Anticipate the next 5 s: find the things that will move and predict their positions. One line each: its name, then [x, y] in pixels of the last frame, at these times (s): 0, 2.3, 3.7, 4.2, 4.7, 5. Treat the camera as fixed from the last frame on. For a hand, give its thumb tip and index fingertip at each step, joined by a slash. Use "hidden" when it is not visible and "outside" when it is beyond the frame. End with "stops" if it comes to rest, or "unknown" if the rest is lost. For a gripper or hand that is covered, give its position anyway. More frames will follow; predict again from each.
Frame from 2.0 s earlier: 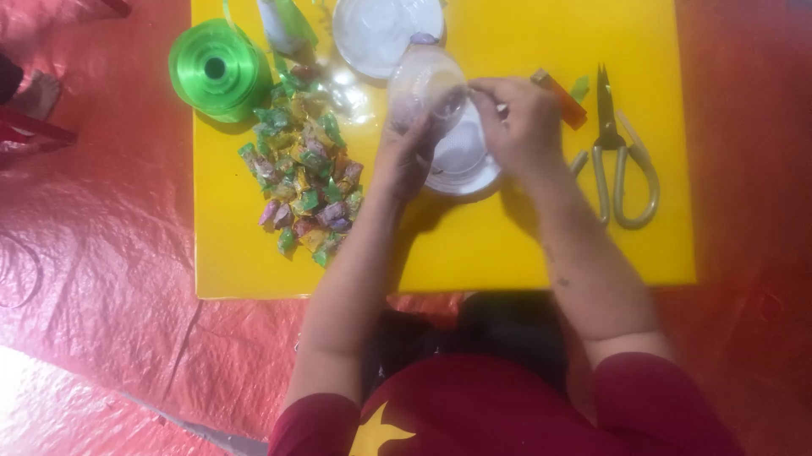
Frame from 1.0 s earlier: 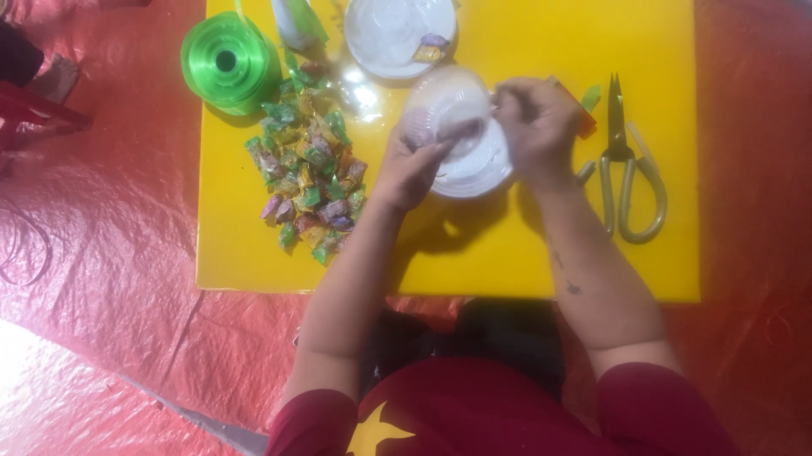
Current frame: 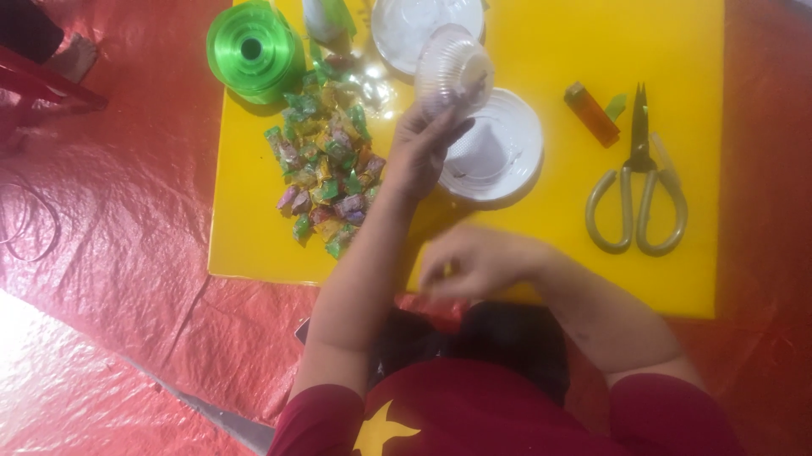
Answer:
clear ribbed plastic cup: [454, 72] [440, 93] [459, 125] [461, 153] [470, 154] [472, 129]
left hand: [457, 114]/[464, 100] [459, 129]/[452, 109] [478, 143]/[475, 139] [458, 116]/[458, 141] [464, 120]/[460, 137] [444, 120]/[450, 129]
right hand: [423, 299]/[422, 301] [543, 119]/[542, 127] [483, 133]/[482, 123] [461, 163]/[473, 157] [455, 176]/[483, 156] [482, 148]/[500, 101]

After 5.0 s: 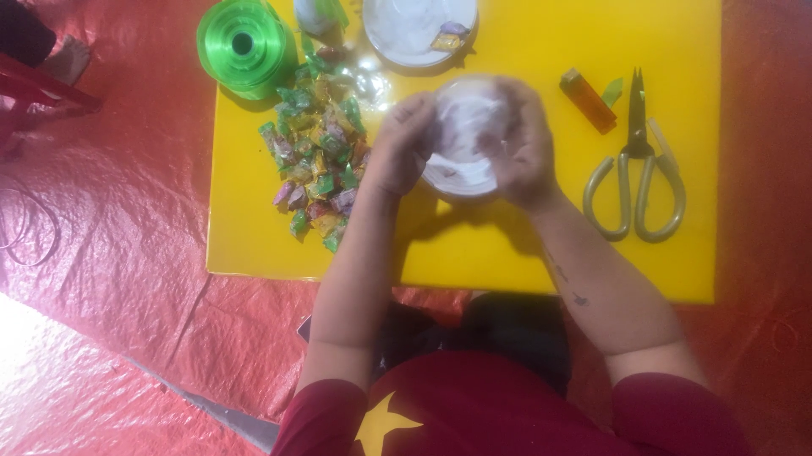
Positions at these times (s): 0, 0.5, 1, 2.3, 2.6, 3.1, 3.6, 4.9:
clear ribbed plastic cup: [468, 117] [483, 82] [495, 91] [462, 97] [464, 100] [462, 103] [471, 102] [480, 86]
left hand: [439, 108]/[446, 117] [461, 117]/[476, 109] [485, 127]/[501, 123] [441, 107]/[452, 108] [440, 107]/[453, 108] [432, 110]/[449, 113] [464, 135]/[466, 104] [463, 120]/[456, 120]
right hand: [478, 135]/[496, 87] [495, 122]/[521, 98] [495, 118]/[504, 120] [466, 134]/[482, 122] [458, 137]/[481, 128] [474, 137]/[505, 106] [509, 114]/[515, 106] [480, 122]/[492, 118]

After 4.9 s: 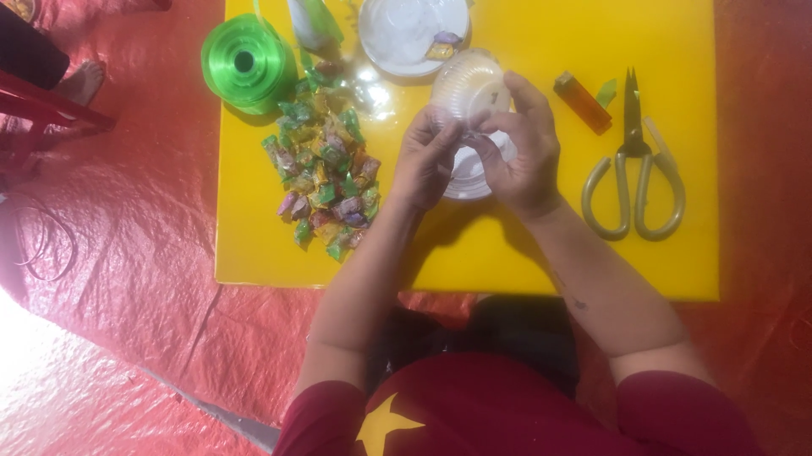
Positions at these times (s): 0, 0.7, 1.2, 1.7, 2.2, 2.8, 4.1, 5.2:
clear ribbed plastic cup: [471, 92] [476, 117] [473, 136] [468, 140] [466, 120] [461, 102] stops
left hand: [456, 126]/[450, 126] [454, 121]/[464, 130] [483, 165]/[494, 146] [482, 174]/[485, 159] [476, 153]/[476, 140] [460, 122]/[479, 126] [460, 131]/[476, 134] [458, 131]/[469, 128]
right hand: [472, 127]/[484, 124] [461, 142]/[475, 112] [480, 145]/[475, 105] [483, 141]/[473, 116] [465, 151]/[491, 129] [472, 131]/[487, 121] [466, 136]/[495, 139] [463, 139]/[486, 136]

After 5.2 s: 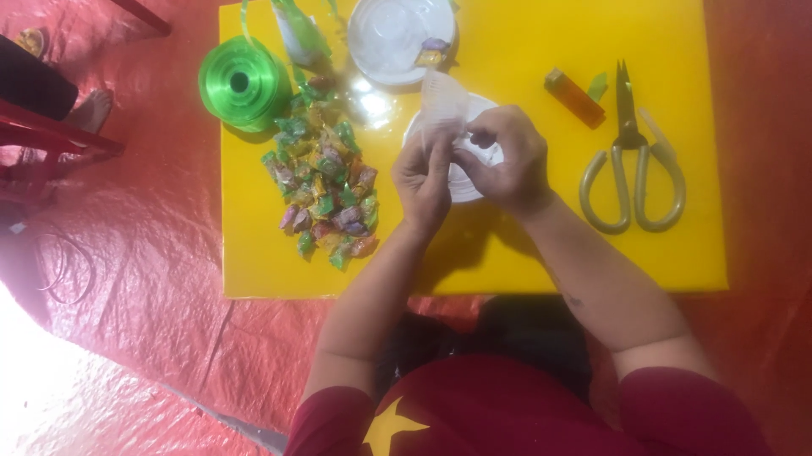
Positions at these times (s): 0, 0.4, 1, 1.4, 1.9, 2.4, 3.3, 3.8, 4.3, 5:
clear ribbed plastic cup: [443, 109] [440, 112] [441, 116] [412, 108] [436, 106] [443, 114] [420, 160] [407, 206] [444, 221] [446, 216]
scissors with grey handles: [628, 147] [628, 147] [628, 147] [628, 147] [619, 153] [597, 161] [526, 158] [492, 202] [501, 221] [504, 217]
left hand: [447, 136]/[457, 132] [450, 133]/[457, 139] [436, 134]/[446, 143] [404, 107]/[410, 106] [440, 124]/[442, 108] [437, 124]/[442, 113] [394, 177]/[426, 152] [369, 215]/[399, 185] [405, 209]/[445, 221] [420, 213]/[454, 214]
right hand: [452, 144]/[474, 139] [451, 148]/[465, 149] [443, 150]/[462, 152] [628, 113]/[653, 103] [585, 128]/[614, 113] [578, 153]/[595, 136] [545, 122]/[536, 115] [516, 157]/[507, 142] [531, 164]/[503, 188] [529, 175]/[508, 187]

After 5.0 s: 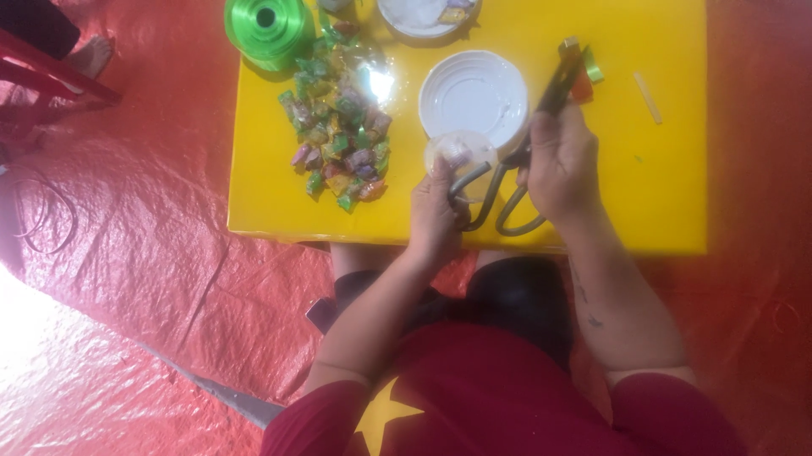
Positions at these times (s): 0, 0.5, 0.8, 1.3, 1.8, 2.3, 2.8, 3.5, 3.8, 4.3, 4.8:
clear ribbed plastic cup: [461, 163] [459, 150] [456, 124] [452, 129] [460, 135] [457, 135] [463, 141] [476, 134] [477, 136] [471, 144] [462, 136]
scissors with grey handles: [523, 152] [535, 155] [515, 194] [516, 193] [516, 203] [521, 206] [526, 217] [536, 212] [537, 211] [518, 210] [518, 210]
left hand: [437, 156]/[468, 164] [443, 153]/[465, 150] [455, 134]/[459, 125] [448, 139]/[449, 130] [452, 141]/[456, 129] [469, 160]/[463, 137] [477, 170]/[461, 149] [485, 170]/[475, 148] [487, 171]/[475, 152] [486, 171]/[469, 157] [455, 167]/[445, 153]
right hand: [552, 108]/[528, 126] [560, 107]/[535, 127] [497, 155]/[487, 173] [497, 174]/[486, 134] [498, 183]/[478, 132] [504, 180]/[484, 131] [508, 187]/[493, 129] [517, 189]/[507, 112] [518, 187]/[506, 113] [505, 173]/[501, 115] [499, 198]/[498, 113]

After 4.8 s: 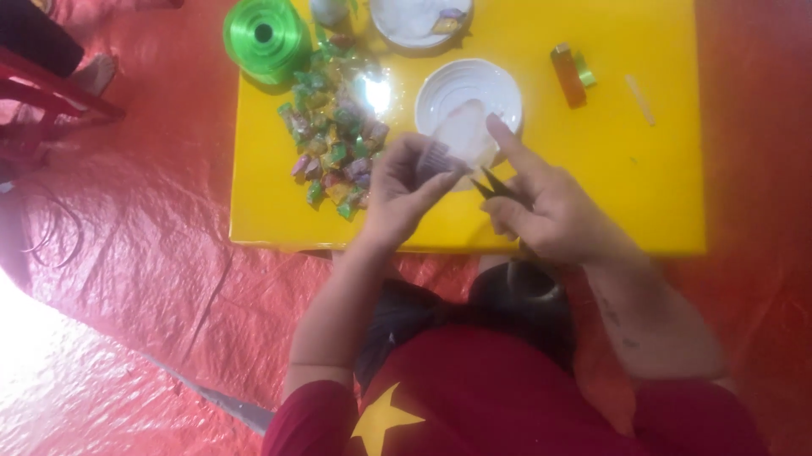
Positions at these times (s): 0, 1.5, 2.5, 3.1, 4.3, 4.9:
clear ribbed plastic cup: [458, 142] [456, 97] [467, 38] [473, 66] [438, 62] [470, 77]
scissors with grey handles: [515, 213] [593, 162] stops
left hand: [451, 172]/[441, 158] [448, 115]/[440, 91] [466, 81]/[465, 62] [485, 82]/[495, 86] [447, 81]/[457, 93] [453, 80]/[466, 94]
right hand: [496, 202]/[493, 119] [552, 107]/[555, 84] [488, 60]/[492, 56] [499, 63]/[497, 73] [452, 78]/[473, 102] [480, 86]/[486, 111]

